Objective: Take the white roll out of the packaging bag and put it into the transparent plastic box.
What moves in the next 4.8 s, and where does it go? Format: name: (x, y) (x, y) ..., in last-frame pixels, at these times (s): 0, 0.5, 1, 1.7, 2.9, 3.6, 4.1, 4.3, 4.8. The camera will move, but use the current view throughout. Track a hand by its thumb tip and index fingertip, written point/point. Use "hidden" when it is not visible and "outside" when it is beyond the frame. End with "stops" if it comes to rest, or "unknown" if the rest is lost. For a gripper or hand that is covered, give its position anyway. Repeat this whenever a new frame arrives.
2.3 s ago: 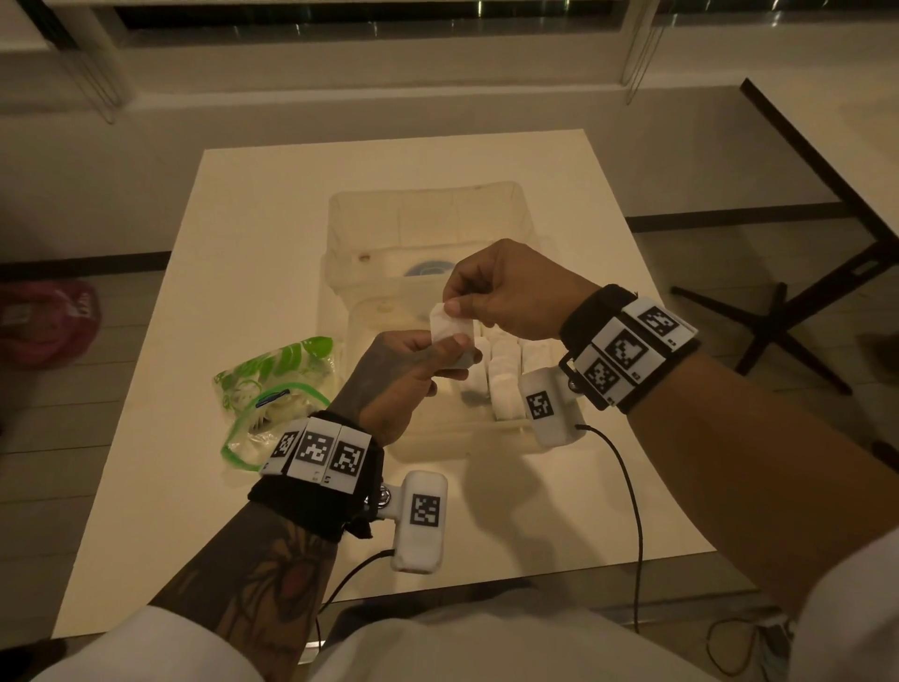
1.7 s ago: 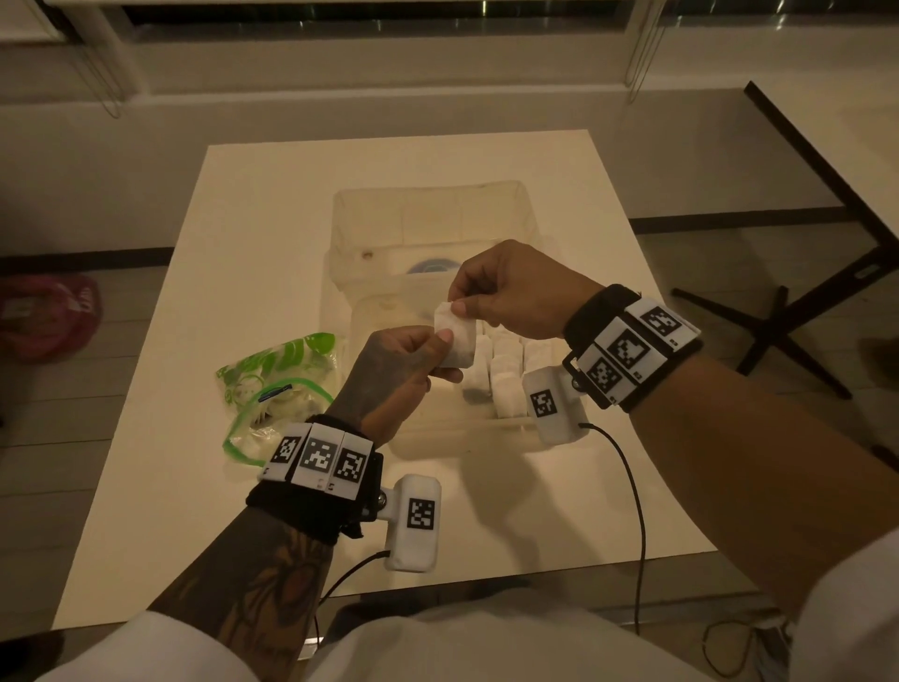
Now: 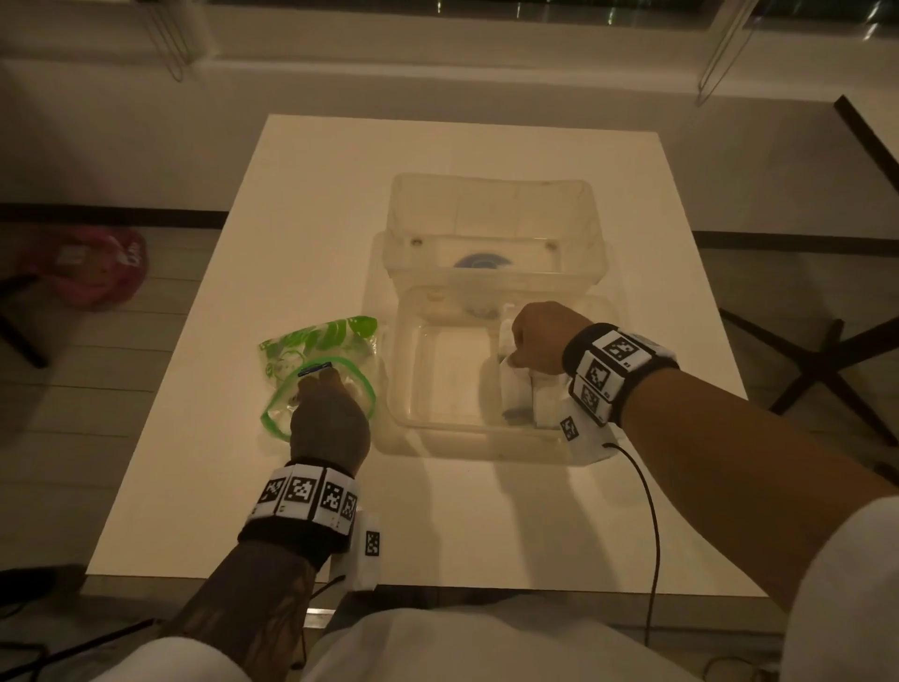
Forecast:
white roll: hidden hidden hidden (359, 340) (516, 309) (519, 340) (516, 341) (514, 344) (507, 347)
green and clear zip bag: (319, 370) (319, 373) (319, 376) (365, 372) stops
right hand: (505, 356)/(524, 349) (496, 360)/(519, 361) (492, 350)/(515, 357) (461, 333)/(469, 334) (521, 273)/(519, 282) (517, 302)/(516, 311) (519, 317)/(518, 325) stops

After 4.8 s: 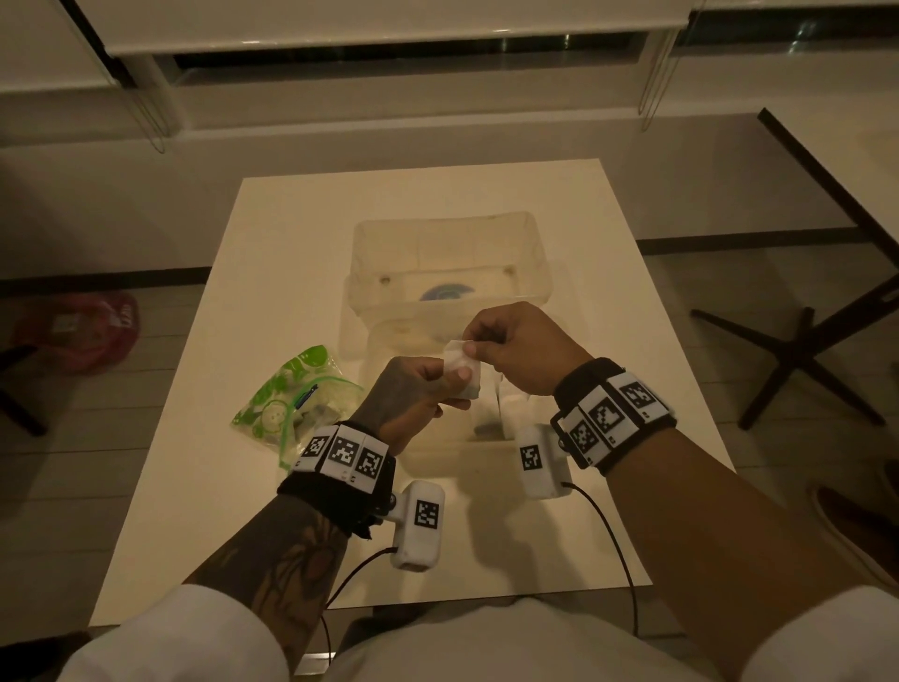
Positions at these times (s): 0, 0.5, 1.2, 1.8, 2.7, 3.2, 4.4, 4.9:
white roll: (461, 368) (470, 370) (480, 392) (477, 401) hidden hidden (474, 389) (474, 389)
left hand: (465, 364)/(471, 372) (459, 369)/(463, 373) (377, 387)/(386, 402) (345, 416)/(352, 431) (323, 419)/(316, 419) (323, 411)/(317, 426) (435, 361)/(414, 330) (448, 347)/(449, 357)
right hand: (466, 344)/(463, 348) (476, 350)/(474, 353) (490, 399)/(497, 394) (483, 401)/(485, 407) (462, 386)/(471, 393) (458, 387)/(465, 394) (463, 351)/(484, 357) (458, 319)/(463, 304)

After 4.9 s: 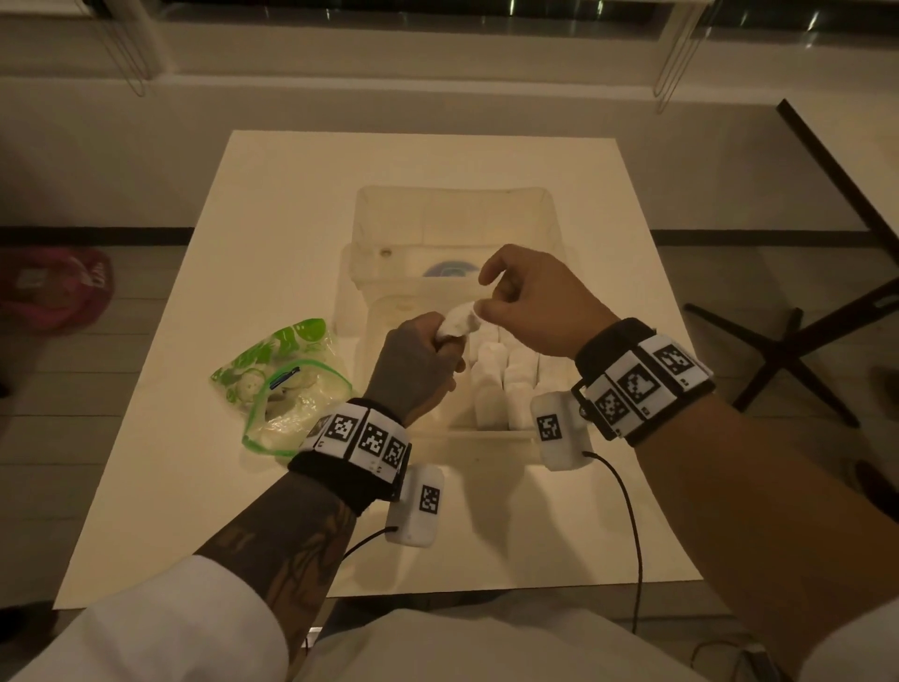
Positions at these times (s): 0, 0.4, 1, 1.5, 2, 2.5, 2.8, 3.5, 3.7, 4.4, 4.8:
white roll: (458, 322) (467, 333) (460, 320) (462, 319) (462, 312) (449, 341) (459, 336) (450, 328) (452, 328) (459, 321) (458, 331)
left hand: (458, 329)/(459, 339) (489, 352)/(459, 303) (443, 312)/(453, 313) (469, 329)/(454, 305) (496, 360)/(441, 292) (470, 372)/(485, 341) (470, 343)/(470, 336) (469, 341)/(462, 329) (476, 344)/(438, 311) (452, 322)/(447, 324) (445, 320)/(448, 330)
right hand: (474, 298)/(479, 282) (467, 318)/(472, 327) (486, 304)/(480, 262) (472, 304)/(469, 308) (466, 299)/(476, 325) (455, 331)/(453, 332) (465, 323)/(470, 324) (460, 312)/(456, 303) (462, 312)/(462, 315) (465, 303)/(466, 311) (465, 311)/(470, 322)

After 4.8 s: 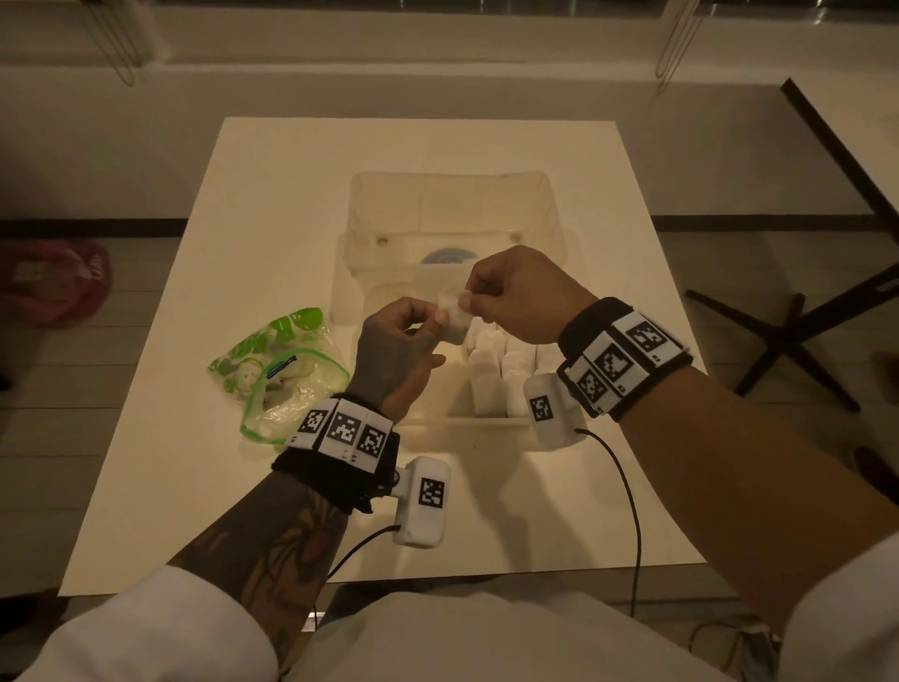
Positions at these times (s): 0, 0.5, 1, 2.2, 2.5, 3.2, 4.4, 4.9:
left hand: (441, 307)/(443, 317) (450, 305)/(459, 310) (466, 313)/(482, 328) (457, 334)/(462, 338) (454, 339)/(458, 339) (428, 368)/(429, 377) (427, 368)/(426, 387) (413, 360)/(416, 376)
right hand: (460, 298)/(466, 308) (464, 298)/(464, 309) (456, 303)/(458, 314) (449, 313)/(451, 318) (448, 312)/(450, 317) (462, 307)/(460, 306) (441, 329)/(430, 324) (449, 325)/(432, 318)

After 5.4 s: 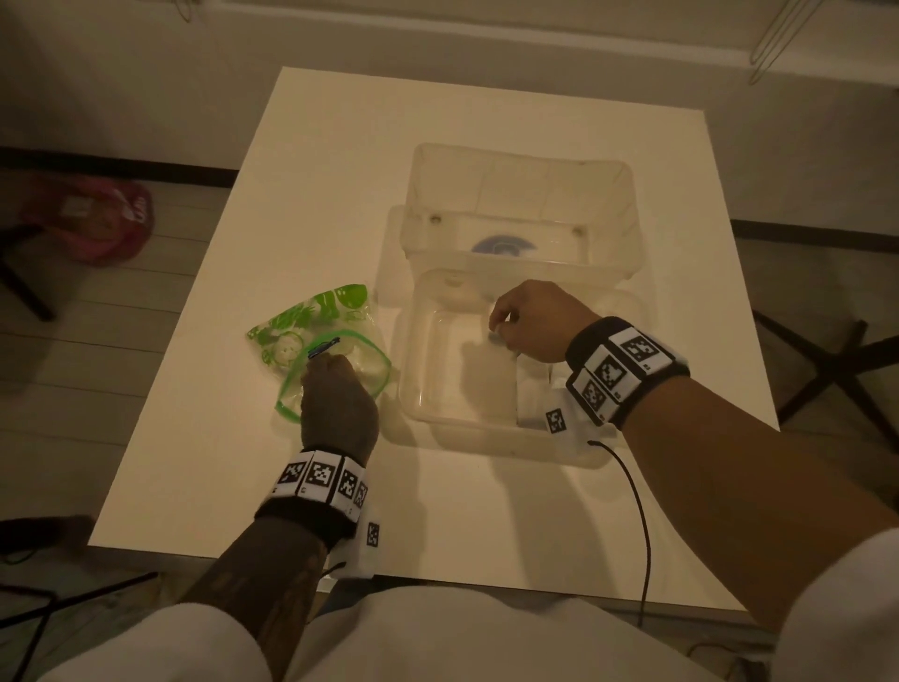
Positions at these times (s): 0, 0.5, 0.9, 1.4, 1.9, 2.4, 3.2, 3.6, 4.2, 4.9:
white roll: hidden hidden hidden (362, 360) (477, 319) (538, 304) (537, 304) (532, 302) (522, 319) (524, 310)
left hand: (348, 384)/(341, 369) (347, 358)/(341, 362) (341, 383)/(334, 368) (353, 335)/(353, 349) (485, 285)/(480, 289) (545, 315)/(537, 304) (519, 305)/(511, 309) (513, 299)/(514, 302) (521, 330)/(509, 315) (504, 323)/(510, 312)
right hand: (501, 325)/(489, 329) (494, 329)/(489, 335) (496, 330)/(494, 336) (481, 325)/(473, 330) (485, 307)/(483, 315) (545, 288)/(539, 299) (545, 282)/(536, 293) (547, 286)/(543, 298) (559, 300)/(537, 292) (542, 278)/(537, 288)

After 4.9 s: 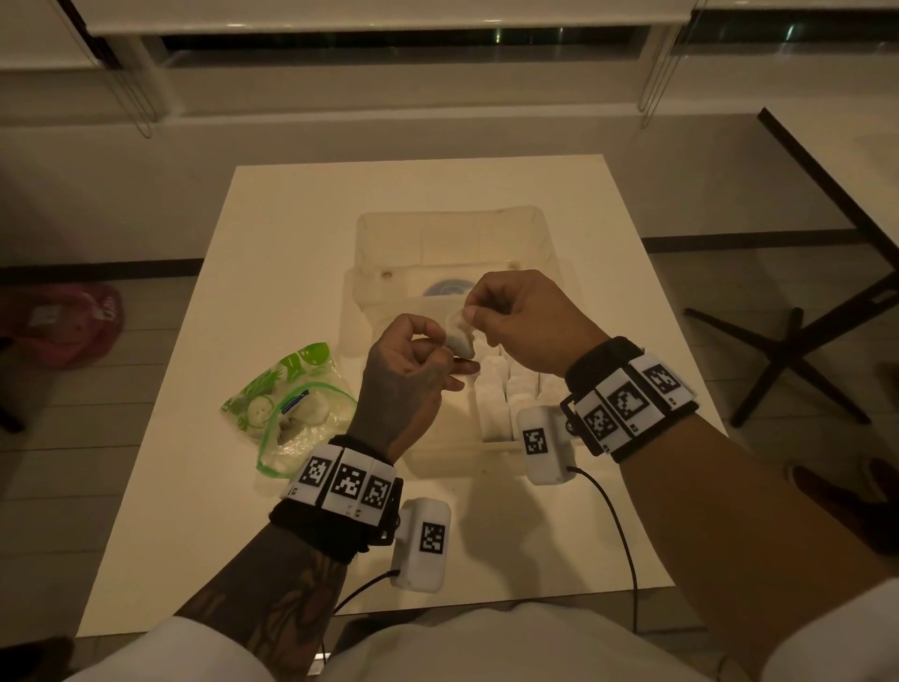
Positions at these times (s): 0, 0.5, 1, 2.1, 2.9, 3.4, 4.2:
white roll: (458, 336) (462, 343) (469, 339) (453, 340) (437, 346) (454, 365) (458, 367)
left hand: (444, 349)/(445, 339) (446, 329)/(456, 336) (451, 324)/(468, 332) (463, 345)/(474, 352) (440, 348)/(447, 351) (401, 396)/(408, 399) (377, 388)/(380, 399)
right hand: (468, 307)/(466, 316) (462, 311)/(461, 320) (462, 301)/(462, 308) (455, 317)/(455, 327) (445, 322)/(448, 329) (457, 358)/(455, 359) (454, 351)/(463, 341)

